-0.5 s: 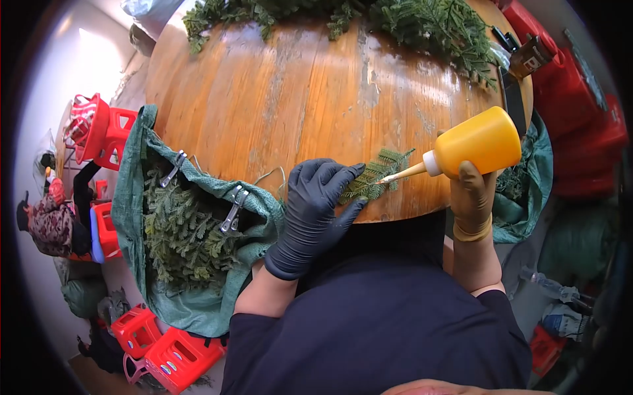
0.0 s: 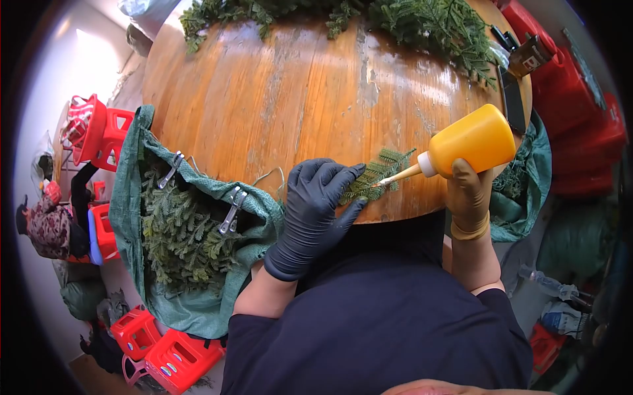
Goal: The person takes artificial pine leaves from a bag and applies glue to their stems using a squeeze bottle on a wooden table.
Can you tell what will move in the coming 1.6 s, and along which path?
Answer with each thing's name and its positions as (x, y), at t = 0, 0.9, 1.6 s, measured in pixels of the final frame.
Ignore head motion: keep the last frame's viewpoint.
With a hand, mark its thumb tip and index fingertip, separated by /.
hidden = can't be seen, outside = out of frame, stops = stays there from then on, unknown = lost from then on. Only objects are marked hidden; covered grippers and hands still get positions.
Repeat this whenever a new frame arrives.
yellow glue squeeze bottle: (470, 143) (491, 116) (513, 112)
right hand: (456, 162)/(454, 131) (483, 127)/(479, 109) (509, 119)/(505, 101)

